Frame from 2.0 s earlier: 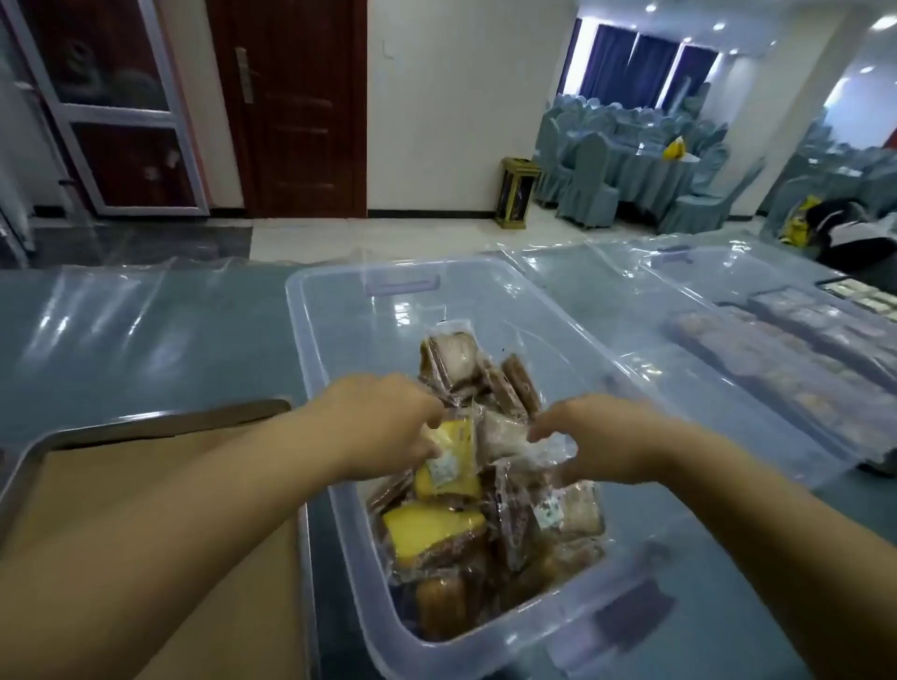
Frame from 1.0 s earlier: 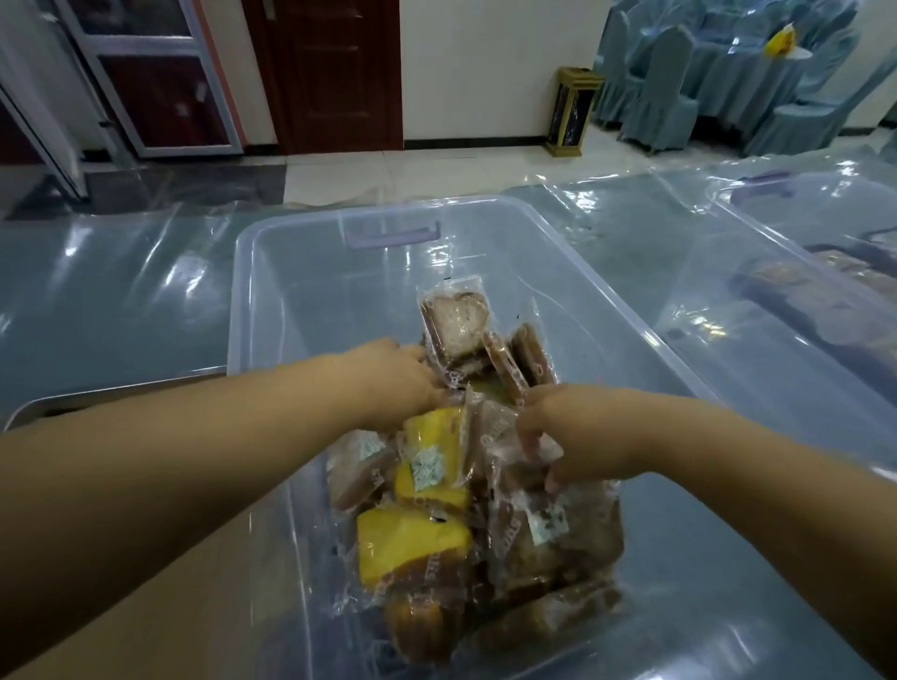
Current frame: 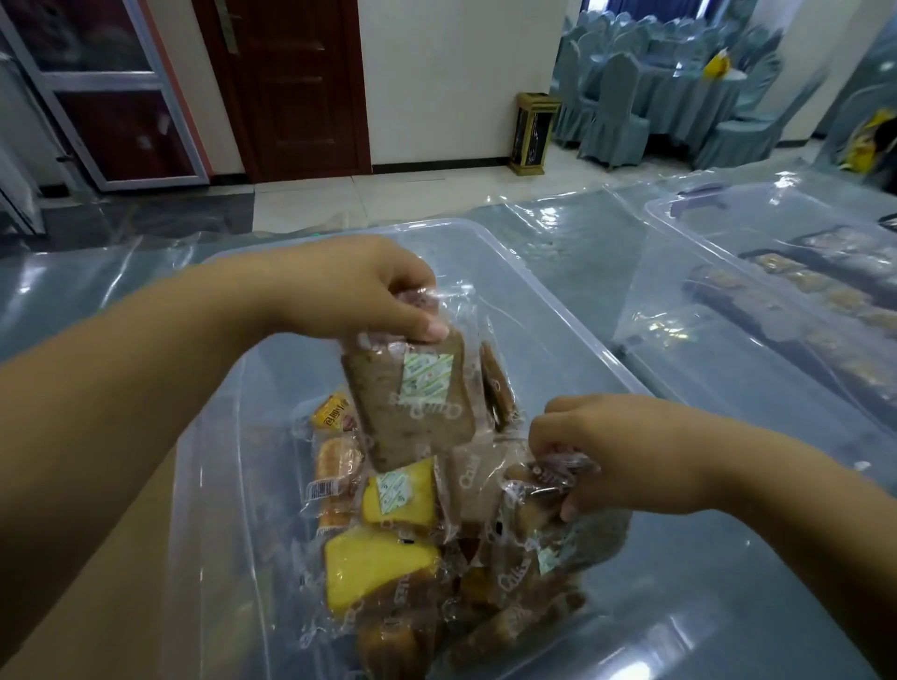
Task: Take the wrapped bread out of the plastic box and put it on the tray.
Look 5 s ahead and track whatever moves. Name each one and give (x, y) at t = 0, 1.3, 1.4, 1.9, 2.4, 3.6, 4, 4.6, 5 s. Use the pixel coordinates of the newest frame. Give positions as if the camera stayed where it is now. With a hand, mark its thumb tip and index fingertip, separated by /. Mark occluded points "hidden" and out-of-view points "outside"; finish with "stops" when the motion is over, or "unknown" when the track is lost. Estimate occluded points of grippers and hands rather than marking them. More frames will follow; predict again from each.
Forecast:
wrapped brown bread slices: (409, 393) (352, 395) (289, 353) outside outside (139, 450) (136, 449) (39, 486) (39, 486)
wrapped brown bread slices: (561, 522) (523, 427) (486, 398) outside outside (178, 439) (169, 441) (87, 468) (87, 468)
left hand: (452, 330)/(427, 329) (338, 345)/(314, 323) (250, 309)/(214, 290) outside outside (148, 489)/(149, 442) (152, 492)/(149, 437) outside (61, 583)/(107, 551)
right hand: (550, 511)/(531, 461) (513, 392)/(537, 346) (481, 357)/(519, 320) outside (18, 502)/(48, 504) (201, 459)/(209, 422) (199, 450)/(208, 422) outside (331, 466)/(352, 419)

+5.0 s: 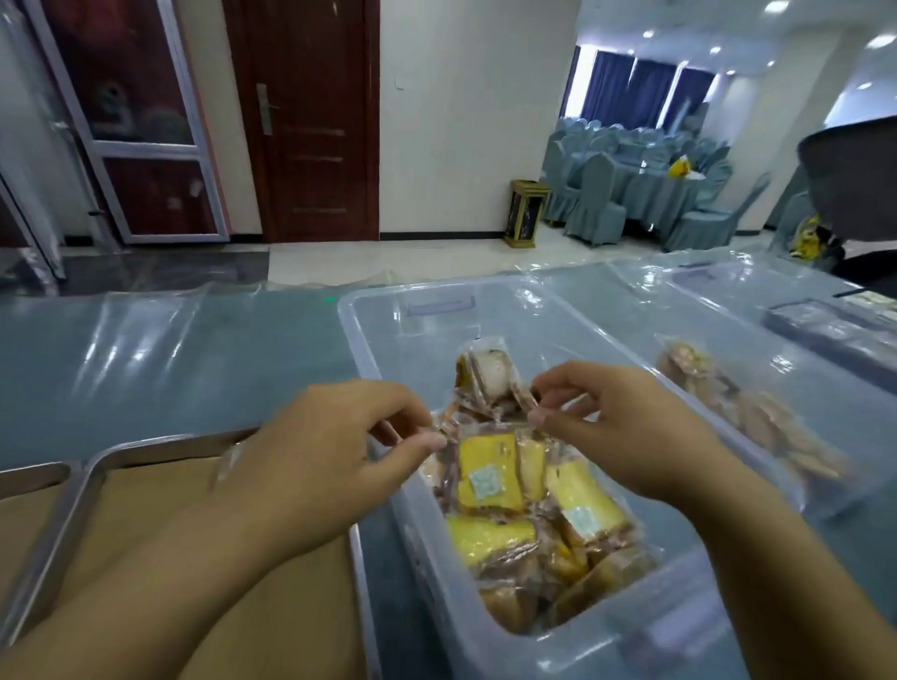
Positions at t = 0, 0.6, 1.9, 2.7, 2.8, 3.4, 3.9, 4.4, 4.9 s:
wrapped brown bread slices: (485, 376) (491, 375) (491, 353) (143, 402) (99, 453) (101, 483) (168, 492) (158, 481) (135, 480)
wrapped brown bread slices: (524, 401) hidden (569, 361) (259, 362) (166, 420) (135, 465) (197, 466) (202, 463) (210, 458)
left hand: (452, 437)/(437, 439) (499, 366)/(484, 349) (502, 337)/(492, 331) (50, 408)/(16, 392) outside (72, 491)/(41, 482) (163, 540)/(156, 489) (147, 509)/(160, 471) (147, 543)/(150, 489)
right hand: (527, 413)/(529, 389) (521, 409)/(526, 347) (573, 340)/(572, 340) (292, 353)/(279, 309) (194, 414)/(181, 373) (142, 482)/(140, 442) (202, 510)/(214, 455) (209, 490)/(226, 444) (218, 500)/(238, 464)

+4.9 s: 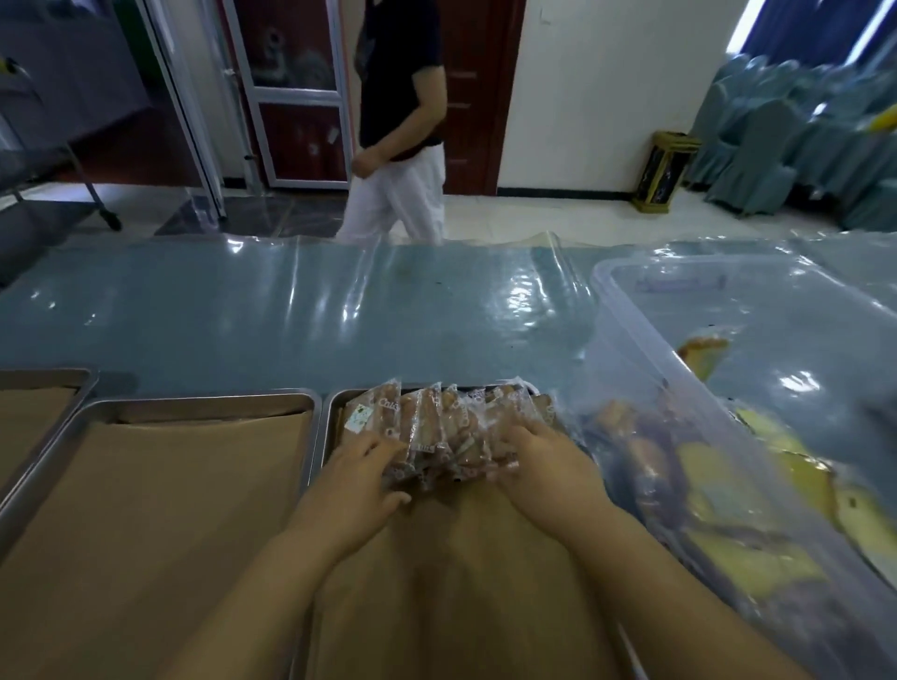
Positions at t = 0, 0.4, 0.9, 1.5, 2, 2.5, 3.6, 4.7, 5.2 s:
wrapped yellow bread slices: (730, 490) (730, 490) (730, 490) (730, 490) (717, 516) (734, 523) (708, 479) outside outside
wrapped yellow bread slices: (887, 545) (887, 545) (887, 545) (887, 545) (881, 554) (877, 558) (788, 472) outside outside
left hand: (411, 491)/(407, 439) (569, 529)/(552, 480) outside (775, 495)/(748, 441) (729, 480)/(710, 444) (757, 505)/(726, 464) (735, 461)/(712, 416) outside outside
right hand: (484, 465)/(491, 431) (643, 514)/(627, 436) outside outside/(860, 460) (862, 526)/(831, 475) (873, 537)/(845, 484) (775, 452)/(753, 416) outside (524, 665)/(571, 625)

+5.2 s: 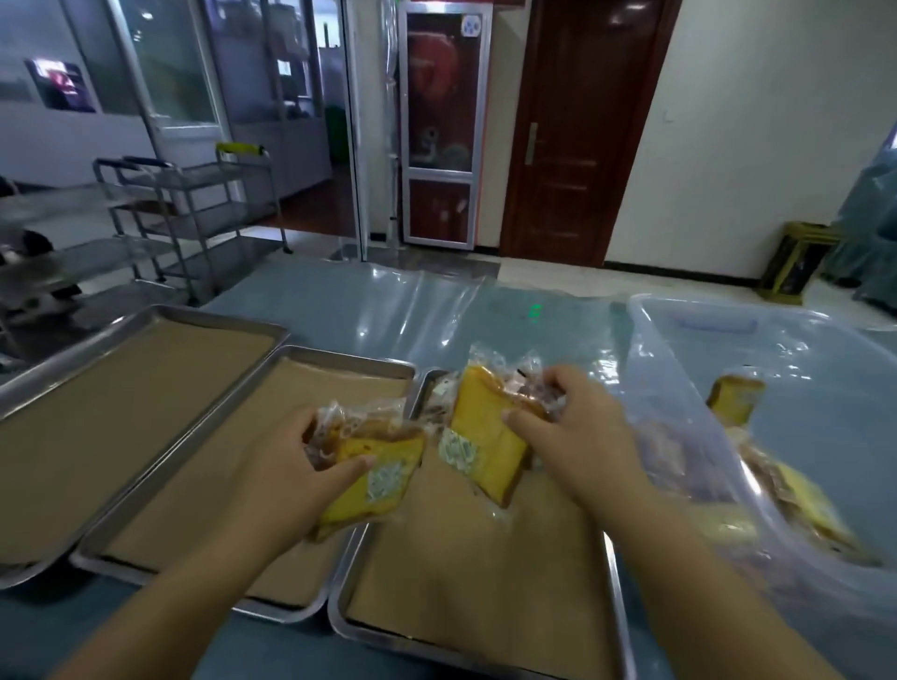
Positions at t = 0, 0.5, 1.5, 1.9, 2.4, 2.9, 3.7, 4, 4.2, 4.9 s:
wrapped yellow bread slices: (370, 470) (325, 422) (375, 389) (373, 386) (353, 383) stops
wrapped yellow bread slices: (486, 428) (370, 391) (398, 387) stops
wrapped yellow bread slice: (752, 528) (752, 528) (752, 528) (752, 528) (752, 528) (752, 528) (752, 528) (752, 528) (752, 521) (751, 498)
wrapped yellow bread slice: (813, 501) (813, 501) (813, 501) (813, 501) (813, 501) (813, 501) (813, 501) (813, 501) (811, 498) (833, 455)
left hand: (375, 459)/(351, 434) (338, 393)/(315, 381) (367, 397)/(370, 376) (365, 399)/(367, 370) (387, 388)/(391, 365) (668, 464)/(659, 440) (800, 487)/(786, 458) (783, 506)/(750, 475) unknown
right hand: (504, 409)/(526, 391) (364, 377)/(381, 363) (398, 399)/(412, 385) (405, 388)/(419, 383) (452, 378)/(464, 370) (749, 454)/(742, 419) (867, 488)/(849, 455) (829, 487)/(798, 452) (818, 500)/(787, 461) (818, 444)/(820, 419)

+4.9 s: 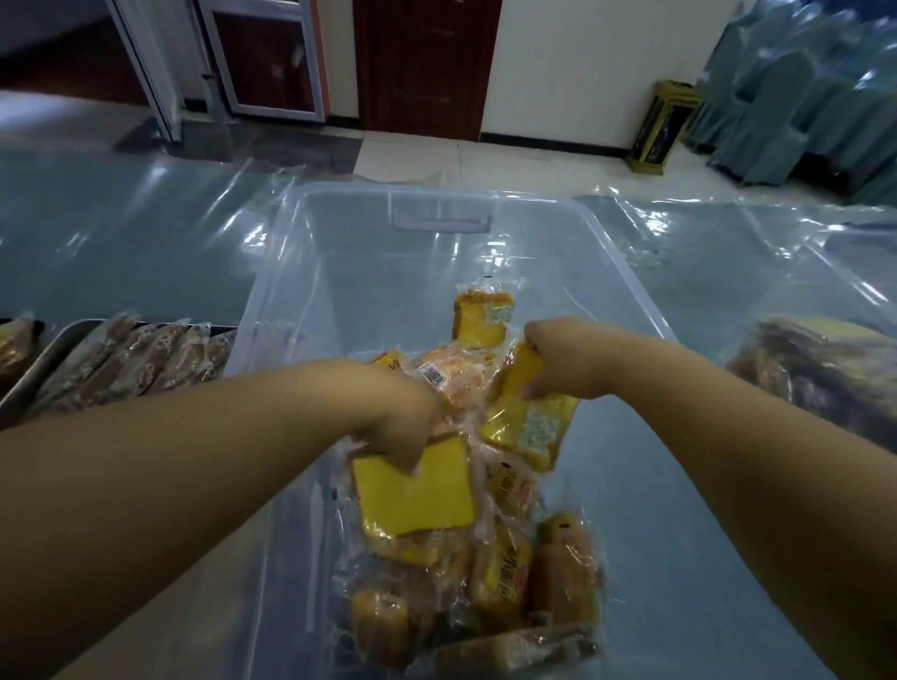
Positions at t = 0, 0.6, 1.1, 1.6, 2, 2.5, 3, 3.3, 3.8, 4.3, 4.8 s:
wrapped yellow bread slice: (415, 487) (459, 352) (544, 366) (542, 364) (557, 385) (553, 392) (553, 382) (566, 364) (525, 313) outside outside
wrapped yellow bread slice: (530, 407) (515, 376) (559, 380) (551, 374) (569, 393) (565, 400) (568, 395) (584, 388) (514, 406) hidden outside
wrapped yellow bread slice: (482, 318) (482, 318) (482, 318) (484, 305) (447, 373) (462, 395) (454, 374) (445, 337) (212, 331) hidden outside
left hand: (416, 466)/(407, 438) (461, 355)/(449, 336) (442, 305)/(449, 284) (468, 281)/(476, 277) (432, 314)/(433, 322) (464, 379)/(447, 347) (460, 360)/(462, 318) (457, 336)/(456, 265) (158, 340)/outside unknown
right hand: (516, 393)/(529, 356) (506, 363)/(529, 330) (539, 363)/(557, 331) (533, 364)/(545, 325) (544, 386)/(555, 343) (539, 395)/(551, 353) (545, 384)/(570, 352) (558, 370)/(588, 328) (508, 358)/(585, 327) unknown

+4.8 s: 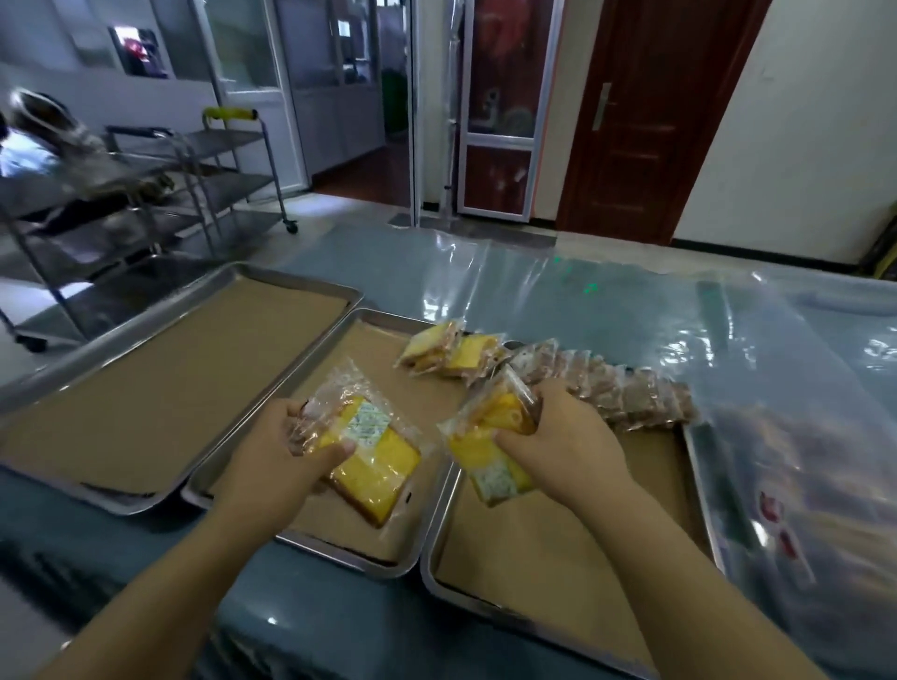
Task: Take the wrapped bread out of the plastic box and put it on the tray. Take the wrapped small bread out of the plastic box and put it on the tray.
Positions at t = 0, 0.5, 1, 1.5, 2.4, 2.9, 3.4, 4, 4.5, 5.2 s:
wrapped yellow bread slice: (502, 414) (401, 336) (395, 313) (425, 331) (420, 327) (420, 327) (420, 327) (420, 327) hidden hidden
wrapped yellow bread slice: (493, 449) (392, 357) (382, 321) (415, 332) hidden hidden (407, 336) (407, 336) hidden hidden
wrapped yellow bread slice: (364, 451) (337, 369) (372, 311) (400, 344) (374, 333) (379, 336) (379, 336) (379, 336) hidden hidden
wrapped small bread bun: (322, 418) (312, 335) (365, 290) (393, 318) (323, 292) (340, 297) (332, 307) (332, 307) hidden hidden
left hand: (350, 444)/(323, 416) (326, 338)/(317, 324) (366, 299)/(369, 287) (388, 351)/(402, 319) (305, 298)/(312, 289) (337, 297)/(344, 300) (323, 293)/(329, 296) (539, 434)/(539, 419) (858, 425)/(832, 414) outside
right hand: (492, 429)/(526, 412) (388, 340)/(407, 333) (382, 295)/(385, 307) (417, 330)/(428, 320) (360, 307)/(368, 301) (356, 308)/(367, 304) (388, 327)/(403, 326) (642, 455)/(659, 446) outside outside

